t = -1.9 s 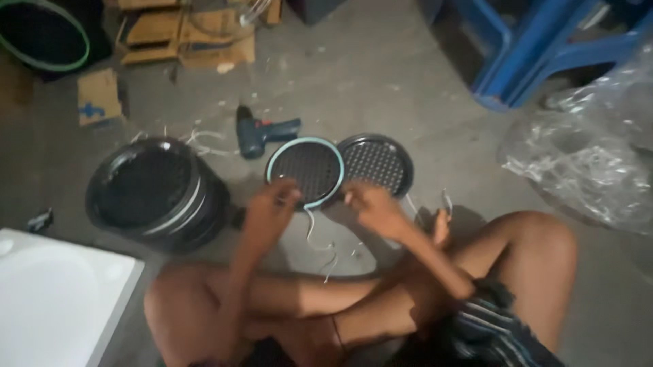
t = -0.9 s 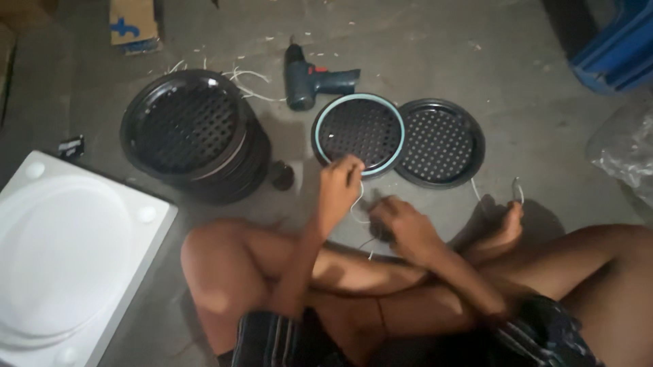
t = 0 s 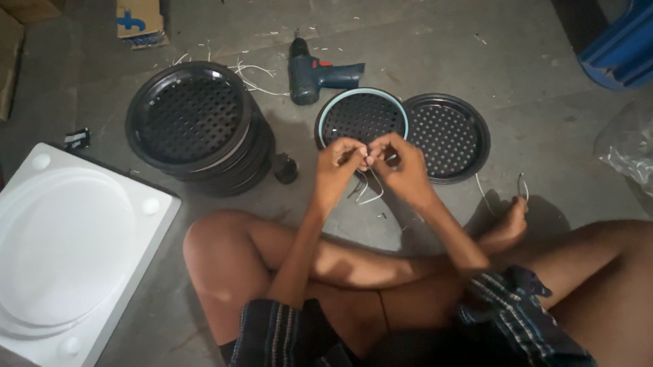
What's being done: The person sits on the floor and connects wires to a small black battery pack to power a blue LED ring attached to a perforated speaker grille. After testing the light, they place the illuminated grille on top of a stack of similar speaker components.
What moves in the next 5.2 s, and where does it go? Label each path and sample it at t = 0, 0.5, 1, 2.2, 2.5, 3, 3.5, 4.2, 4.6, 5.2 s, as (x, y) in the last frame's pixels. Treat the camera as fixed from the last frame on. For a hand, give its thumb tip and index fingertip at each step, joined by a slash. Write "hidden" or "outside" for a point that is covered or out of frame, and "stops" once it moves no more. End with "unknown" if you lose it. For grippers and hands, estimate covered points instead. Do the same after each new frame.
white LED ring lead wires: (371, 181) (373, 184) (369, 187) (367, 177) (367, 152) (360, 152) (356, 155) (353, 159) (363, 169) (370, 180)
left hand: (361, 151)/(363, 148) (362, 156)/(364, 153) (363, 163)/(361, 159) (365, 150)/(371, 154) (357, 145)/(360, 157) (368, 155)/(369, 163) (362, 158)/(366, 172) (356, 158)/(360, 170) (357, 153)/(367, 158) (365, 164)/(375, 143)
right hand: (371, 160)/(372, 152) (367, 156)/(370, 150) (369, 164)/(363, 138) (378, 151)/(376, 140) (377, 150)/(375, 143) (373, 160)/(373, 148) (368, 166)/(376, 159) (388, 160)/(391, 168) (384, 148)/(380, 140) (373, 159)/(377, 157)

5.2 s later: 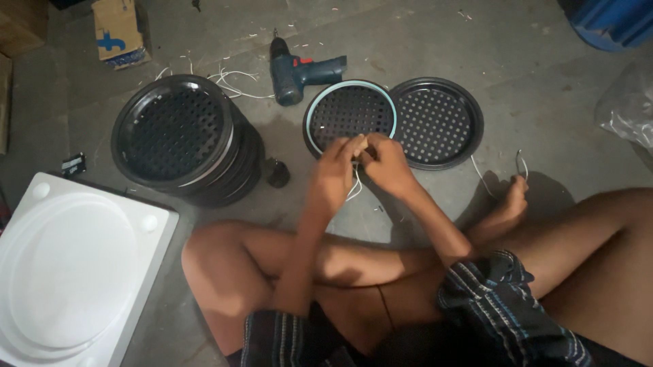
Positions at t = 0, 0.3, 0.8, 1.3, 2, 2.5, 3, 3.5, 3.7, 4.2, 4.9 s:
small black battery pack: (276, 173) (276, 173) (276, 173) (276, 173) (276, 173) (276, 173) (276, 173) (291, 158) (329, 158) (333, 151) (335, 152)
white LED ring lead wires: (356, 175) (357, 178) (359, 182) (363, 183) (349, 150) (357, 149) (354, 149) (358, 151) stops
left hand: (349, 159)/(356, 137) (350, 161)/(350, 150) (348, 166)/(346, 159) (353, 165)/(348, 163) (351, 151)/(347, 155) (308, 150)/(303, 154) (313, 181)/(297, 196) (306, 155)/(288, 151) (318, 143)/(317, 145) (343, 148)/(335, 134) (340, 164)/(327, 137)
right hand: (359, 152)/(363, 150) (360, 152)/(362, 147) (356, 157)/(352, 157) (354, 161)/(355, 169) (349, 152)/(358, 151) (364, 150)/(366, 141) (357, 145)/(361, 142) (357, 143)/(355, 142) (359, 137)/(357, 139) (366, 131)/(363, 133) (357, 139)/(356, 138)

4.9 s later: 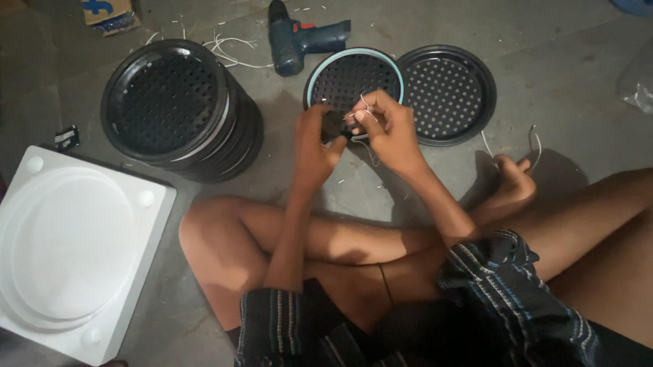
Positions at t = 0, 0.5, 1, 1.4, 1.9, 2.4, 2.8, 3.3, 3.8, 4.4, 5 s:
left hand: (340, 139)/(326, 109) (342, 142)/(332, 111) (342, 142)/(333, 113) (343, 126)/(328, 108) (342, 124)/(328, 110) (346, 127)/(331, 112) (347, 130)/(333, 112) (350, 130)/(331, 114) (353, 133)/(333, 117) (351, 140)/(335, 115) (353, 132)/(332, 117)
right hand: (359, 112)/(357, 111) (358, 113)/(357, 112) (354, 117)/(355, 113) (353, 119)/(349, 118) (351, 119)/(352, 115) (350, 118)/(351, 119) (354, 119)/(353, 116) (357, 121)/(358, 119) (358, 124)/(360, 120) (355, 125)/(360, 121) (358, 120)/(360, 121)

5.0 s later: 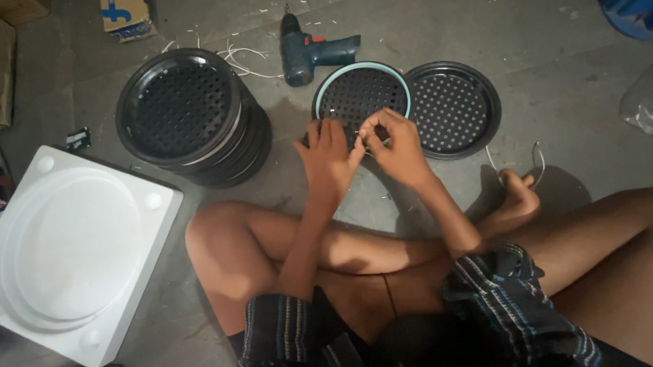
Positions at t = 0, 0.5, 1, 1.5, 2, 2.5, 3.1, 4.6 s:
small black battery pack: (349, 139) (350, 136) (351, 138) (317, 140) (341, 128) (338, 138) (338, 137) (351, 125)
left hand: (360, 142)/(340, 126) (361, 140)/(344, 126) (364, 139)/(347, 127) (330, 131)/(329, 132) (352, 133)/(334, 119) (351, 145)/(335, 123) (352, 145)/(334, 127) (364, 133)/(353, 111)
right hand: (365, 130)/(368, 131) (366, 133)/(368, 129) (374, 125)/(375, 125) (376, 118)/(376, 120) (366, 125)/(362, 117) (357, 127)/(354, 127) (356, 131)/(356, 134) (367, 127)/(368, 129)

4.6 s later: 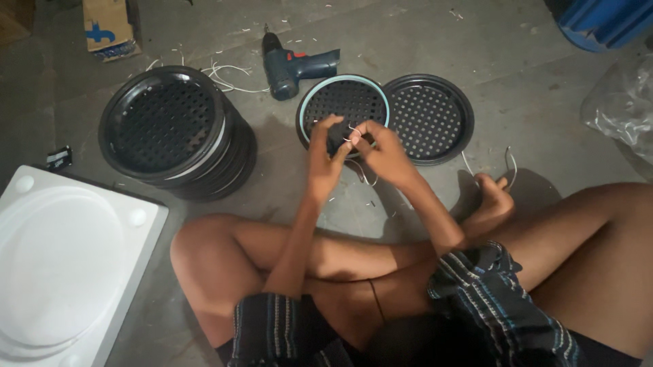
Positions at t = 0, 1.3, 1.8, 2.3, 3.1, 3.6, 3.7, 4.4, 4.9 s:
small black battery pack: (338, 137) (322, 142) (331, 138) (331, 134) (334, 133) (330, 138) (330, 137) (332, 143) (332, 145)
white LED ring lead wires: (357, 146) (347, 142) (354, 136) (348, 136) (350, 137) (347, 142) stops
left hand: (350, 144)/(340, 123) (333, 138)/(329, 136) (341, 141)/(328, 119) (342, 145)/(332, 120) (339, 140)/(331, 119) (337, 139)/(330, 121) (337, 140)/(330, 121) (341, 141)/(332, 119) (341, 144)/(332, 119)
right hand: (353, 138)/(354, 139) (345, 136)/(345, 138) (351, 130)/(350, 131) (351, 131)/(350, 131) (351, 133)/(352, 131) (349, 132)/(348, 126) (349, 132)/(351, 125) (349, 134)/(349, 131) (348, 136)/(347, 131)

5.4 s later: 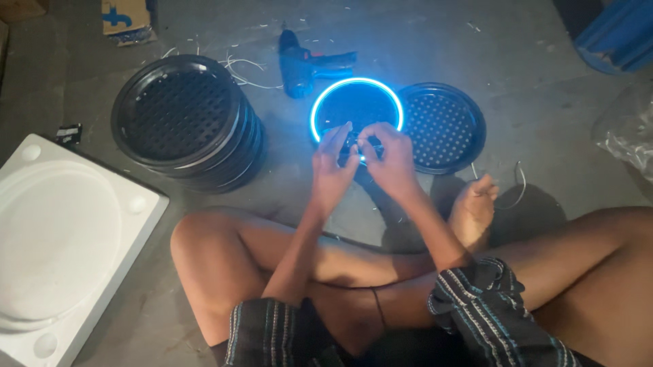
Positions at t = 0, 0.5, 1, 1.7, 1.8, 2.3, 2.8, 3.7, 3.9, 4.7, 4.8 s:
white LED ring lead wires: (361, 147) (359, 145) (360, 148) (360, 151) (362, 148) (362, 146) (362, 146) (361, 132) (360, 138) (359, 147) (358, 149)
left hand: (355, 148)/(349, 123) (354, 148)/(350, 125) (355, 150)/(351, 125) (356, 152)/(351, 128) (356, 152)/(351, 128) (356, 153)/(351, 130) (355, 155)/(352, 133) (356, 152)/(350, 129) (353, 158)/(348, 136) stops

